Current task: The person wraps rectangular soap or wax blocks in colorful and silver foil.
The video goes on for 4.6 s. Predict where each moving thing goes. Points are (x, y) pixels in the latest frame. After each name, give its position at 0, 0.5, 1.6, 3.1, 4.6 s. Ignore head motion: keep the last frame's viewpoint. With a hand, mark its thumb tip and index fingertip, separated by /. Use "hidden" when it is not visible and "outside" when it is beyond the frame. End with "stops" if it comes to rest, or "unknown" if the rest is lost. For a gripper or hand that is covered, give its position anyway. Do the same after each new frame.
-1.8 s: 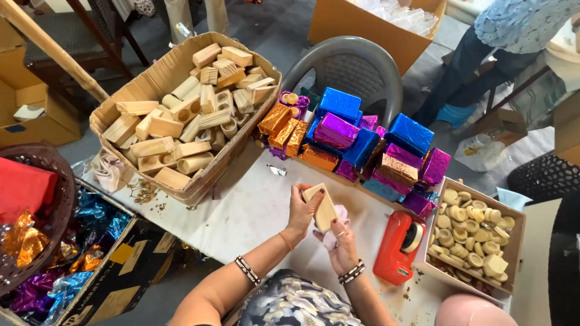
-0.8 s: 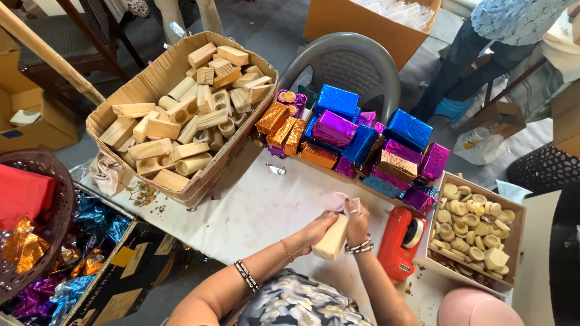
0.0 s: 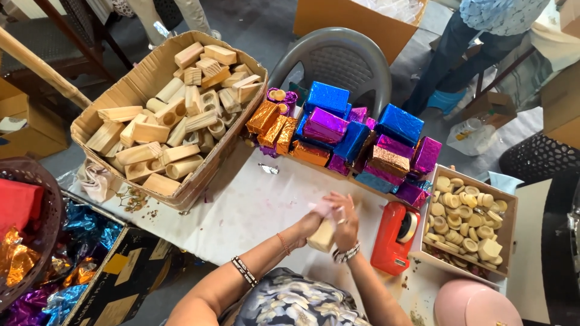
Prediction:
small pink cloth: (324, 209) (311, 224) (348, 215) (328, 228) (339, 214)
left hand: (330, 206)/(341, 216) (322, 213)/(332, 219) (328, 231)/(325, 215) (321, 217)/(326, 217) (323, 247)/(328, 229)
right hand: (337, 207)/(329, 206) (324, 225)/(318, 220) (345, 207)/(340, 207) (326, 225)/(328, 219) (331, 214)/(335, 214)

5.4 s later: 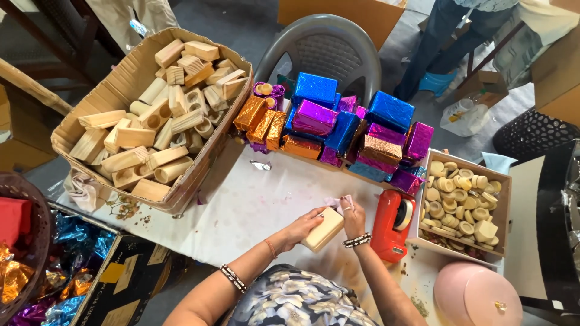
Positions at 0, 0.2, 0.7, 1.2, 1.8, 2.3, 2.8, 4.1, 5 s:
pale wooden block stack: (324, 229) (314, 224) (321, 226) (315, 204) (322, 235) (309, 231) (310, 226) (316, 221) (317, 211)
small pink cloth: (339, 204) (332, 214) (335, 204) (333, 214) (336, 201) (307, 218) (322, 214) (341, 202) (336, 221)
left hand: (322, 219)/(329, 209) (314, 212)/(319, 204) (318, 215)/(322, 206) (314, 203)/(303, 183) (321, 223)/(330, 229) (311, 211)/(323, 219) (307, 206)/(322, 216) (305, 205)/(321, 216) (303, 199)/(317, 201)
right hand: (342, 201)/(338, 206) (329, 213)/(329, 209) (341, 200)/(332, 203) (325, 209)/(326, 200) (327, 204)/(327, 205) (306, 222)/(303, 209) (319, 218)/(319, 206) (347, 199)/(347, 196) (348, 209)/(337, 207)

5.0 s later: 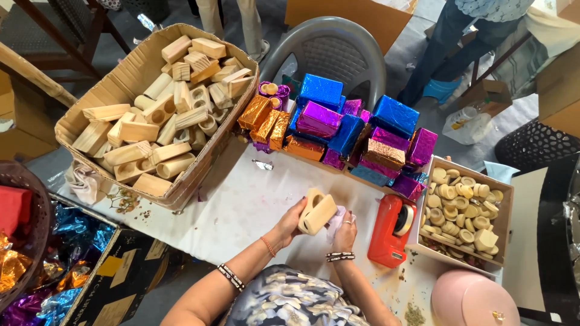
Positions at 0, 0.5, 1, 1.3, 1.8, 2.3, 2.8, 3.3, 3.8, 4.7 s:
pale wooden block stack: (317, 212) (322, 218) (319, 231) (312, 223) (318, 236) (316, 236) (315, 225) (310, 220) (321, 217) (316, 236)
small pink cloth: (336, 223) (308, 234) (337, 205) (324, 224) (338, 207) (324, 215) (308, 227) (326, 221) (350, 209) (337, 209)
left hand: (304, 199)/(318, 202) (313, 212)/(326, 216) (320, 213)/(330, 226) (311, 205)/(323, 212) (319, 219)/(327, 223) (317, 216)/(327, 210) (318, 217)/(326, 214) (310, 202)/(302, 198) (314, 221)/(307, 205) (317, 215)/(325, 217)
right hand: (348, 211)/(338, 208) (310, 230)/(308, 214) (338, 199)/(333, 197) (324, 224)/(325, 211) (341, 200)/(333, 202) (323, 212)/(320, 209) (308, 229)/(302, 219) (336, 211)/(322, 208) (339, 205)/(339, 201) (334, 207)/(325, 211)

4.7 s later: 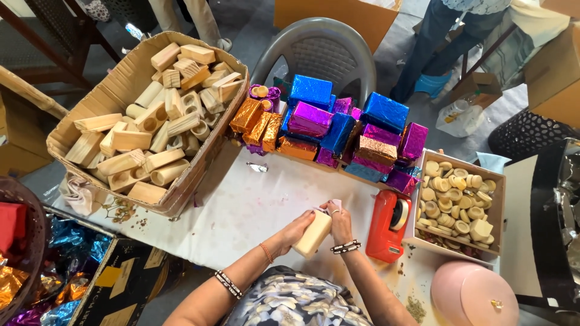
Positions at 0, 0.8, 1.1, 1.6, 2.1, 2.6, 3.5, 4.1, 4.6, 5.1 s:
pale wooden block stack: (313, 234) (305, 226) (304, 239) (306, 211) (318, 217) (318, 221) (310, 235) (302, 204) (316, 230) (314, 226)
small pink cloth: (333, 206) (333, 211) (310, 235) (317, 236) (343, 210) (310, 239) (323, 218) (315, 232) (340, 205) (310, 228)
left hand: (313, 213)/(321, 215) (303, 207)/(313, 211) (307, 218)/(316, 217) (303, 196)/(294, 193) (313, 220)/(304, 206) (312, 211)/(320, 205) (314, 216)/(320, 213) (300, 194)/(284, 192) (320, 229)/(321, 215) (315, 210)/(321, 205)
right hand: (330, 204)/(321, 209) (328, 207)/(324, 207) (302, 228)/(298, 222) (328, 213)/(311, 213) (337, 201)/(330, 203) (306, 233)/(303, 223) (318, 214)/(314, 209) (320, 214)/(311, 213) (327, 205)/(328, 203) (302, 230)/(303, 215)

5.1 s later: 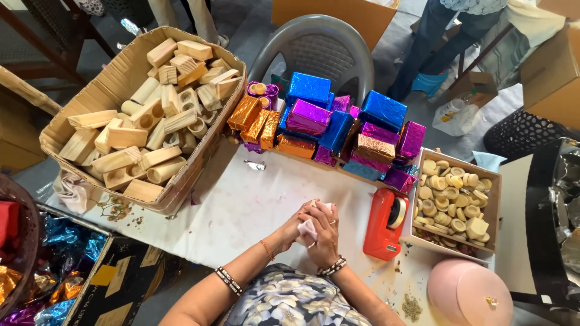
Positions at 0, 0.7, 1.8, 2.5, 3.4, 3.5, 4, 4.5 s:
small pink cloth: (308, 227) (297, 236) (319, 213) (317, 214) (339, 216) (342, 206) (311, 229) (327, 206)
left hand: (313, 209)/(319, 204) (300, 203)/(313, 204) (314, 214)/(320, 211) (312, 215)/(318, 207) (309, 216)/(299, 207) (315, 228)/(311, 215) (306, 207)/(316, 203) (309, 215)/(319, 219)
right hand: (300, 229)/(301, 214) (294, 233)/(291, 224) (315, 212)/(312, 207) (314, 211)/(310, 206) (335, 205)/(331, 203) (334, 205)/(331, 202) (308, 226)/(305, 219) (329, 205)/(322, 203)

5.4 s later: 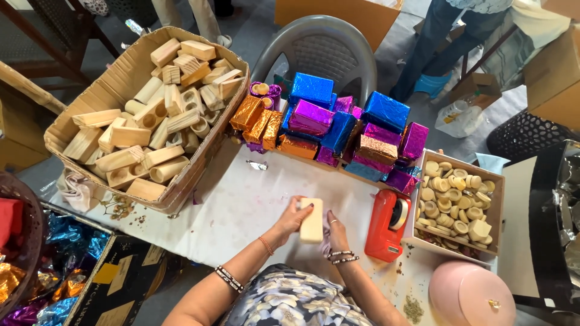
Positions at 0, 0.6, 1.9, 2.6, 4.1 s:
small pink cloth: (325, 235) (335, 231) (325, 219) (321, 231) (337, 206)
left hand: (311, 206)/(308, 201) (310, 215)/(299, 201) (307, 204)/(316, 204) (304, 198)/(293, 194) (314, 219)/(321, 214)
right hand: (331, 212)/(319, 211) (340, 205)/(333, 206) (325, 215)/(324, 208) (333, 209)/(317, 208) (339, 205)/(334, 201)

